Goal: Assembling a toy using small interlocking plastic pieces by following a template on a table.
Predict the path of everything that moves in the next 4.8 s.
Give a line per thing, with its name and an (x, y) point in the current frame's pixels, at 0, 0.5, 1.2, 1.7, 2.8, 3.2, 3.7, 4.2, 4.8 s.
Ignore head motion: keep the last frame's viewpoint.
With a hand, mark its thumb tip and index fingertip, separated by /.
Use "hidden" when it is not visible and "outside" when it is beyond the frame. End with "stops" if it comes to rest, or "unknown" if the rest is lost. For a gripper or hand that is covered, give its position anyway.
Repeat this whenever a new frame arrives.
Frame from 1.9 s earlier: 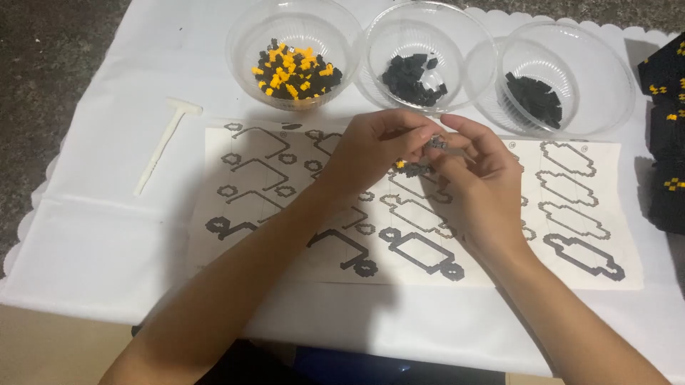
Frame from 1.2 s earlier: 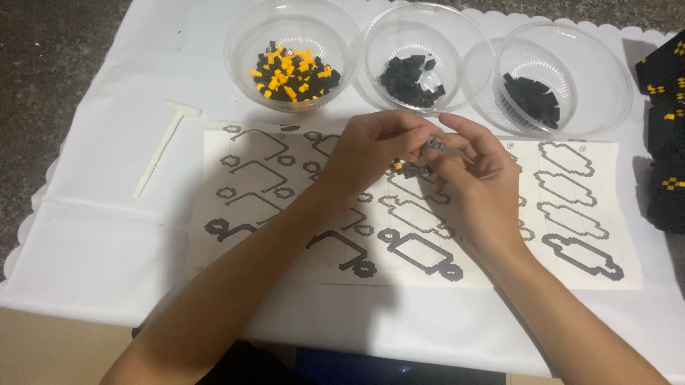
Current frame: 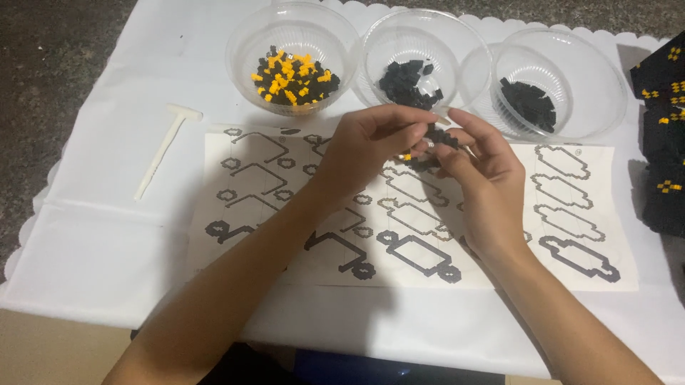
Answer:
small white plastic hammer: (164, 145) (164, 145) (164, 145) (168, 147) (374, 180) (362, 180) (365, 182) (377, 192) (395, 203)
black and yellow brick ring: (430, 148) (427, 151) (407, 163) (391, 197) (384, 194) stops
left hand: (425, 126)/(434, 118) (431, 134)/(438, 123) (408, 133)/(417, 120) (161, 170)/(145, 148) (342, 203)/(358, 168) (331, 202)/(348, 171) (336, 203)/(351, 168) (337, 207)/(358, 176) (347, 216)/(374, 179)
right hand: (442, 154)/(451, 115) (434, 152)/(446, 116) (422, 160)/(431, 131) (396, 212)/(397, 161) (400, 216)/(402, 164) (400, 214)/(400, 160) (399, 214)/(401, 162) (400, 214)/(402, 161) (395, 214)/(401, 157)

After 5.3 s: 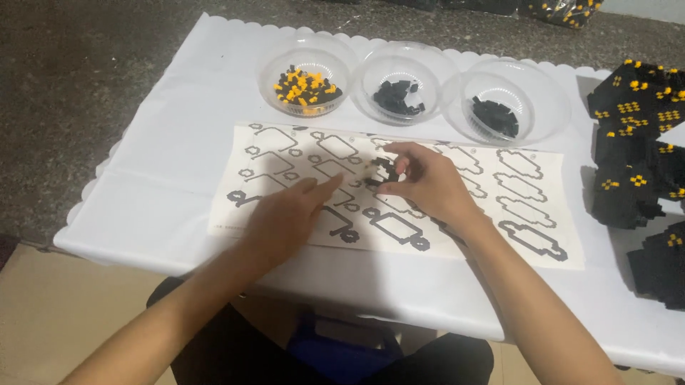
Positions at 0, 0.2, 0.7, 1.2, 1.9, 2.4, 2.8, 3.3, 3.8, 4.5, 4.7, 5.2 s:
small white plastic hammer: (354, 178) (351, 172) (355, 158) (370, 158) (331, 137) (290, 145) (290, 145) (290, 145) (304, 133) (214, 119) (206, 130) (206, 130)
black and yellow brick ring: (381, 174) (379, 174) (378, 174) (378, 176) (382, 175) (425, 124) (419, 121) (416, 121) (402, 139) (397, 142) (396, 144) (412, 135)
left hand: (321, 197)/(337, 176) (321, 186)/(337, 167) (333, 176)/(346, 156) (345, 179)/(359, 157) (303, 160)/(315, 145) (381, 173)/(394, 150) (378, 226)/(381, 208) (363, 248)/(363, 206) (310, 149)/(301, 121) (207, 130)/(200, 112) (257, 138)/(250, 124) (296, 172)/(300, 137)
right hand: (382, 194)/(387, 153) (381, 195)/(388, 155) (379, 194)/(387, 155) (380, 194)/(391, 163) (383, 190)/(392, 147) (424, 145)/(439, 110) (417, 146)/(429, 109) (416, 143)/(425, 107) (404, 150)/(406, 130) (402, 147)/(403, 136) (398, 149)/(400, 139) (413, 143)/(408, 146)

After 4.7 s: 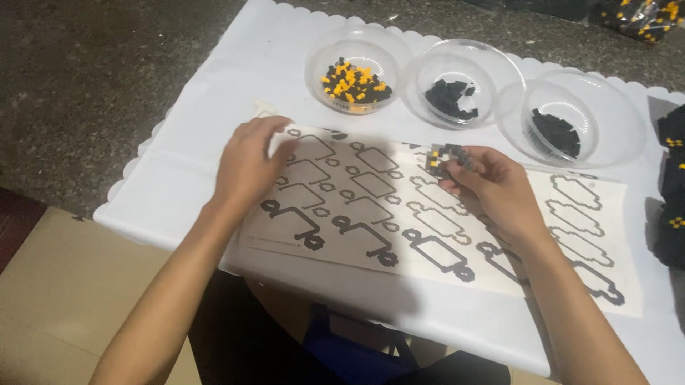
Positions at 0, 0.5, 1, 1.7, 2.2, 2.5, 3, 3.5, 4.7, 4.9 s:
black and yellow brick ring: (447, 160) (467, 153) (501, 161) (460, 137) (455, 137) stops
left hand: (296, 140)/(290, 123) (335, 180)/(342, 142) (335, 185)/(338, 147) (419, 142)/(420, 129) (442, 133)/(445, 125) (438, 129)/(440, 126) (443, 131)/(438, 125) (441, 134)/(439, 126) (441, 138)/(444, 123) (442, 137)/(445, 123)
right hand: (450, 167)/(451, 154) (468, 162)/(461, 164) (506, 173)/(510, 164) (465, 149)/(467, 119) (460, 140)/(453, 145) (459, 139)/(451, 145) (453, 143)/(448, 142) (455, 145)/(448, 143) (460, 153)/(461, 144) (460, 154)/(471, 139)

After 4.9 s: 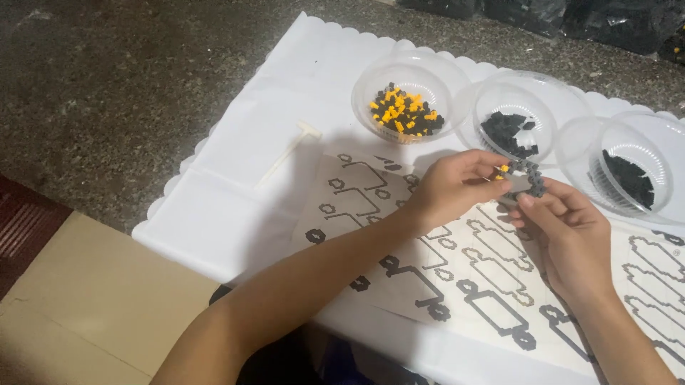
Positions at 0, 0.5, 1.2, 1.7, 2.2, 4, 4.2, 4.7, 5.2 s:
black and yellow brick ring: (518, 181) (508, 185) (505, 191) (490, 188) (377, 115) (317, 104) stops
small black brick piece: hidden hidden hidden hidden hidden hidden (524, 205) (518, 214) (510, 211)
left hand: (509, 184)/(509, 165) (509, 193)/(516, 165) (512, 185)/(520, 173) (508, 186)/(513, 163) (393, 118)/(406, 103) (525, 204)/(534, 176) (524, 220)/(530, 196) (507, 210)/(513, 203) (513, 220)/(515, 201)
right hand: (524, 201)/(537, 186) (525, 201)/(532, 189) (521, 206)/(524, 198) (517, 204)/(517, 190) (516, 205)/(504, 200) unknown

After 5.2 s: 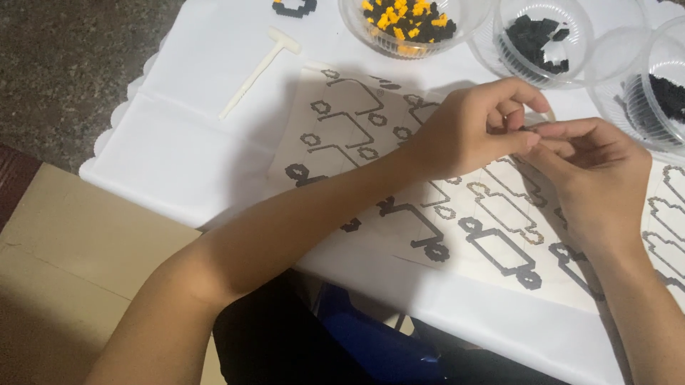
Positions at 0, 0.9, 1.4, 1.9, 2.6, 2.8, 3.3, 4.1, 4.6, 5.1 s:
small black brick piece: (531, 132) (539, 126) (539, 123) (537, 129) (556, 121) (558, 123) (555, 123) (549, 127) (551, 130) (539, 137)
left hand: (534, 141)/(541, 117) (522, 113)/(532, 120) (527, 109)/(538, 107) (519, 101)/(531, 96) (541, 120)/(552, 101) (544, 125)/(553, 106) (544, 125)/(548, 110) (543, 128)/(545, 117) (549, 130)/(548, 120) (482, 131)/(510, 89)
right hand: (522, 142)/(538, 134) (551, 130)/(547, 119) (546, 136)/(551, 114) (542, 135)/(548, 119) (565, 129)/(563, 108) (567, 130)/(564, 109) (564, 132)/(562, 112) (559, 135)/(558, 115) (563, 134)/(560, 116) (565, 140)/(561, 113)

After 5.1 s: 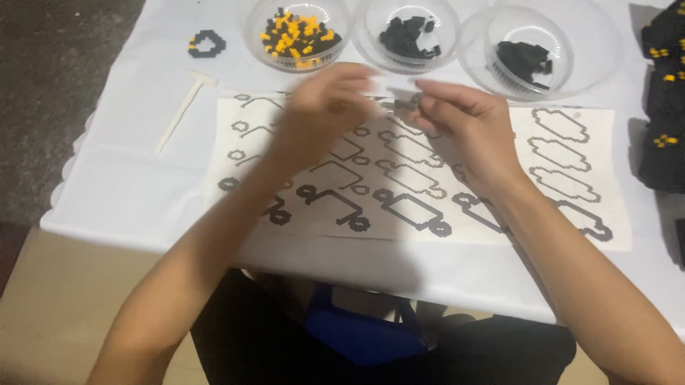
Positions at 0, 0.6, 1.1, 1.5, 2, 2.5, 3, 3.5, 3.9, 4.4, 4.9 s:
small white plastic hammer: (184, 107) (184, 85) (353, 148) (355, 141) (360, 150) (357, 142) (357, 147) (360, 147) stops
small black brick piece: (406, 106) (382, 144) (381, 145) (383, 145) (386, 147) (380, 147) stops
left hand: (361, 112)/(366, 74) (161, 157)/(177, 117) (319, 180)/(332, 153) (318, 173)/(331, 150) (322, 175)/(336, 151) (317, 177)/(332, 152) (319, 178)/(334, 152) (322, 182)/(338, 155) (321, 182)/(338, 153) stops
right hand: (422, 103)/(417, 84) (393, 146)/(383, 130) (398, 145)/(384, 105) (396, 145)/(387, 103) (398, 148)/(387, 105) (392, 147)/(381, 107) (396, 149)/(385, 110) stops

